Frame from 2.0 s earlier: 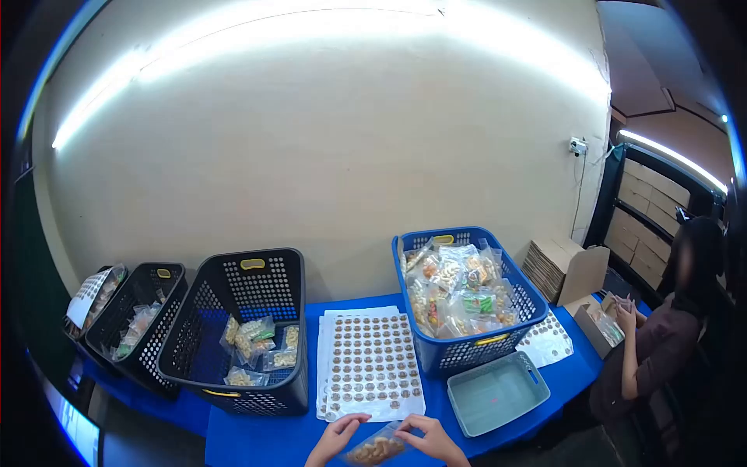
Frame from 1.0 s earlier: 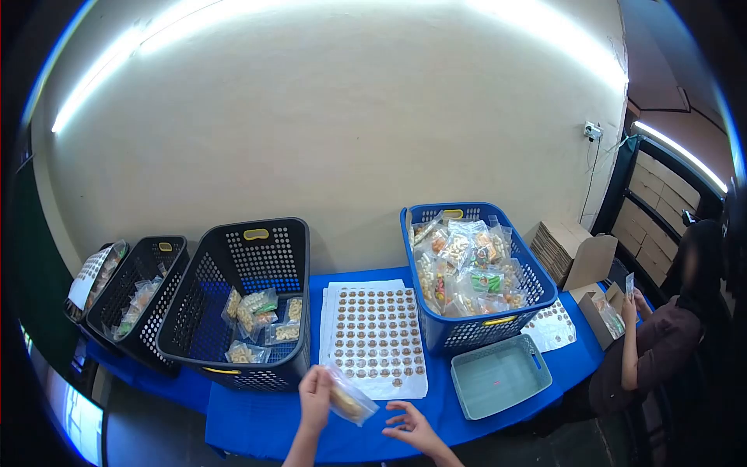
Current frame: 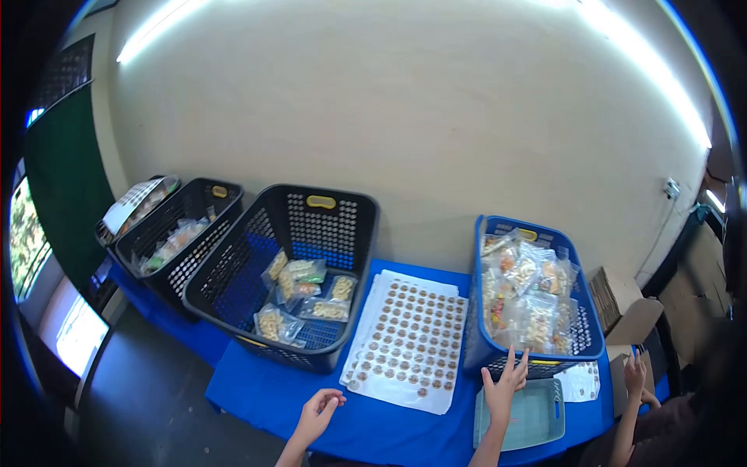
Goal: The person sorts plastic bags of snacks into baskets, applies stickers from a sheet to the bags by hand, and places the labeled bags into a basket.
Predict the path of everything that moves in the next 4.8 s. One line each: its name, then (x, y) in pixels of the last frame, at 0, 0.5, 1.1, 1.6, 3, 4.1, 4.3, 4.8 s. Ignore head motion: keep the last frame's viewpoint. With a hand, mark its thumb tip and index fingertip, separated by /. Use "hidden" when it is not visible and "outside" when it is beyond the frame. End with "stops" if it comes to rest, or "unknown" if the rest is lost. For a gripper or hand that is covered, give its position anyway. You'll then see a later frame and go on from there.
clear bag of orange snack balls: (306, 290) (306, 290) (306, 290) (306, 290) (369, 329) (302, 377) (262, 367) (257, 349)
left hand: (336, 399)/(340, 394) (213, 287)/(219, 285) (308, 274)/(307, 271) (278, 295)/(274, 294) (348, 287)/(358, 276) (307, 389)/(304, 373) (263, 380)/(255, 363) (255, 359)/(249, 345)
right hand: (487, 373)/(515, 346) (399, 403)/(417, 389) (334, 439)/(356, 430) (326, 437)/(353, 429) (351, 425)/(365, 418) (384, 402)/(381, 398) (359, 391)/(366, 379) (356, 390)/(366, 372)

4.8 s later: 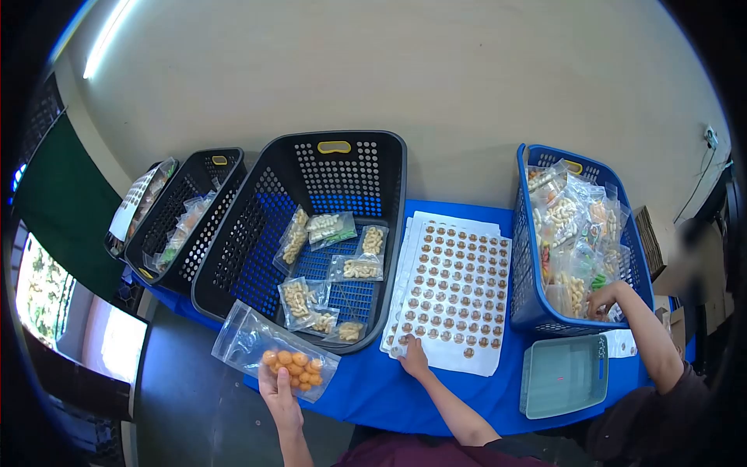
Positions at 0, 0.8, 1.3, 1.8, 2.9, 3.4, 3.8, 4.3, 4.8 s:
clear bag of orange snack balls: (279, 355) (296, 342) (300, 366) (292, 388) (370, 379) (495, 381) (512, 386) (517, 379) (518, 371)
round brown sticker: (396, 353) (399, 352) (402, 346) (402, 350) (468, 348) (519, 400) (530, 406) (535, 397) (535, 388)
left hand: (278, 368)/(270, 350) (290, 352)/(289, 336) (299, 377)/(298, 362) (294, 399)/(292, 385) (375, 396)/(372, 378) (493, 398)/(497, 381) (508, 393)/(515, 385) (515, 386)/(521, 377) (520, 383)/(522, 369)
right hand: (399, 357)/(409, 336) (401, 358)/(407, 344) (401, 354)/(412, 341) (403, 355)/(411, 342) (471, 354)/(476, 348) (525, 401)/(529, 394) (536, 403)/(546, 389) (541, 397)/(560, 378) (538, 386)/(559, 368)

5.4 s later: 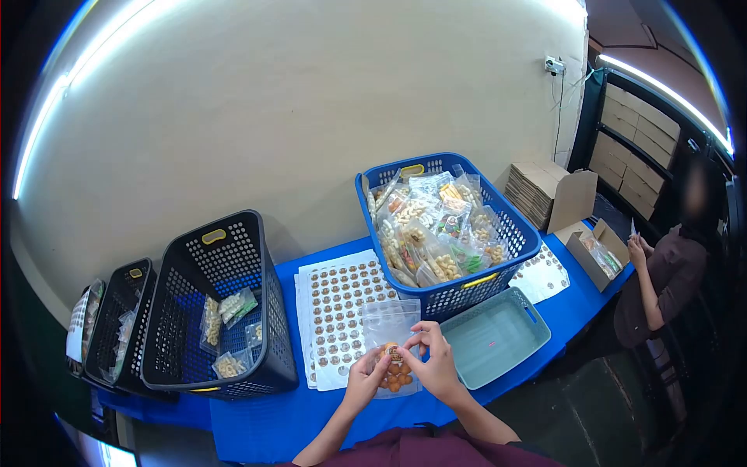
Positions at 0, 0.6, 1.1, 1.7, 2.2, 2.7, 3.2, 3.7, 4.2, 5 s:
clear bag of orange snack balls: (393, 350) (392, 352) (393, 365) (333, 376) (305, 411) (310, 447) (305, 451) (291, 440) (318, 423) (382, 366)
round brown sticker: (396, 354) (396, 357) (370, 369) (338, 383) (307, 413) (310, 448) (306, 454) (289, 442) (317, 427) (382, 370)
left hand: (387, 356)/(391, 346) (389, 358)/(390, 347) (390, 370)/(394, 365) (326, 382)/(338, 376) (300, 420)/(310, 406) (310, 458)/(316, 443) (307, 463)/(310, 447) (282, 436)/(288, 432) (309, 424)/(316, 418) (372, 379)/(375, 367)
right hand: (401, 352)/(414, 331) (418, 349)/(435, 331) (405, 373)/(411, 369) (352, 380)/(365, 362) (311, 411)/(313, 405) (313, 444)/(315, 440) (307, 449)/(308, 445) (291, 444)/(291, 441) (320, 425)/(319, 424) (387, 382)/(389, 379)

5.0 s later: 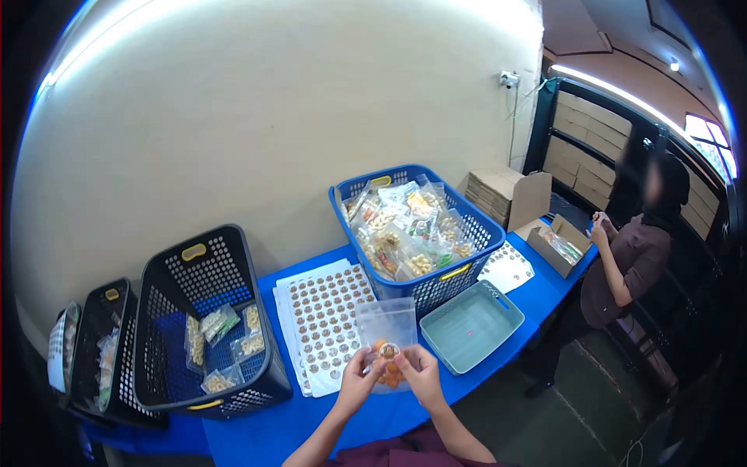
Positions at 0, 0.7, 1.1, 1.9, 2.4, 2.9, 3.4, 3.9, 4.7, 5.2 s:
clear bag of orange snack balls: (388, 347) (403, 339) (398, 342) (398, 347) (407, 354) (394, 365) (395, 375) (326, 371) (380, 372) (323, 353)
round brown sticker: (389, 350) (414, 336) (407, 337) (413, 341) (423, 348) (406, 362) hidden hidden hidden hidden
left hand: (381, 360)/(380, 350) (405, 338)/(406, 336) (399, 336)/(400, 335) (406, 347)/(406, 341) (415, 357)/(414, 348) (383, 347)/(387, 341) (397, 357)/(399, 355) (309, 335)/(318, 342) (386, 349)/(382, 350) (308, 319)/(321, 330)
right hand: (396, 359)/(396, 357) (419, 338)/(415, 330) (411, 332)/(406, 327) (418, 339)/(415, 335) (425, 354)/(426, 343) (413, 369)/(412, 358) (410, 357)/(414, 357) (396, 374)/(397, 369) (396, 354)/(399, 348) (412, 352)/(408, 355)

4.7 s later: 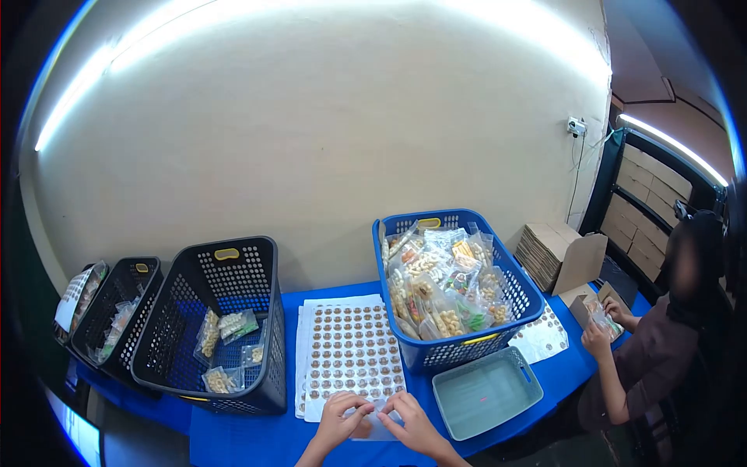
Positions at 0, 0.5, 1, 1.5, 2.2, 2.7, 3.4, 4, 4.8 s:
clear bag of orange snack balls: (372, 420) (320, 388) (378, 423) (376, 420) (515, 301) (435, 299) stops
round brown sticker: hidden hidden (388, 419) (373, 420) (516, 302) hidden hidden hidden hidden
left hand: (373, 409)/(369, 408) (297, 362)/(309, 375) (360, 376)/(381, 378) (350, 410)/(350, 393) (330, 412)/(334, 406) (319, 426)/(323, 418) (192, 362)/(196, 354) (198, 330)/(205, 327) (242, 325)/(237, 307)
right hand: (380, 417)/(387, 413) (403, 416)/(399, 417) (417, 432)/(407, 429) (410, 424)/(403, 412) (510, 346)/(521, 335) (420, 368)/(436, 348) (385, 450)/(401, 440) (330, 445)/(351, 439) (325, 452)/(338, 443)

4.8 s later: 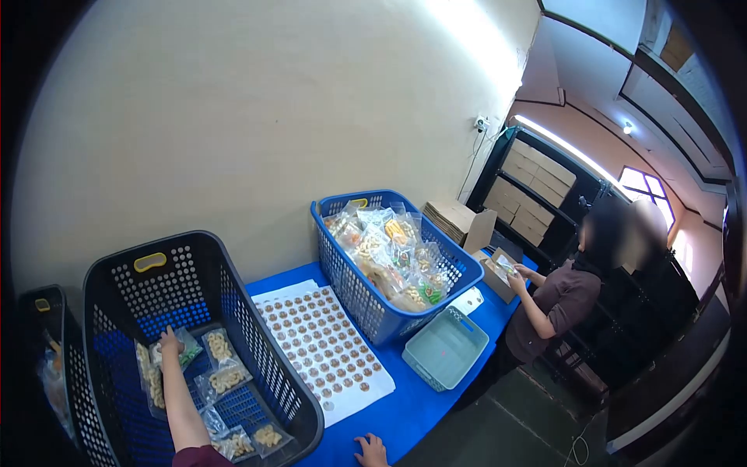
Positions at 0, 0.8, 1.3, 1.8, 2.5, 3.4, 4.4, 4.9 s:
clear bag of white snacks: (167, 349) (174, 355) (208, 365) (229, 393) (385, 416) (369, 416) (364, 418) (360, 427)
clear bag of green snacks: (187, 353) (194, 352) (216, 354) (270, 422) (268, 412) stops
left hand: (181, 351)/(166, 329) (183, 359)/(179, 352) (205, 351)/(187, 353) (226, 383)/(217, 385) (377, 420)/(377, 417) (378, 421)/(362, 421) (375, 425)/(357, 425) (370, 431)/(353, 433)
right hand: (353, 452)/(357, 438) (352, 455)/(357, 440) (353, 456)/(358, 442) (357, 457)/(358, 444) (395, 410)/(386, 419) (378, 378)/(380, 361) (380, 378)/(380, 365) (378, 379)/(382, 358)

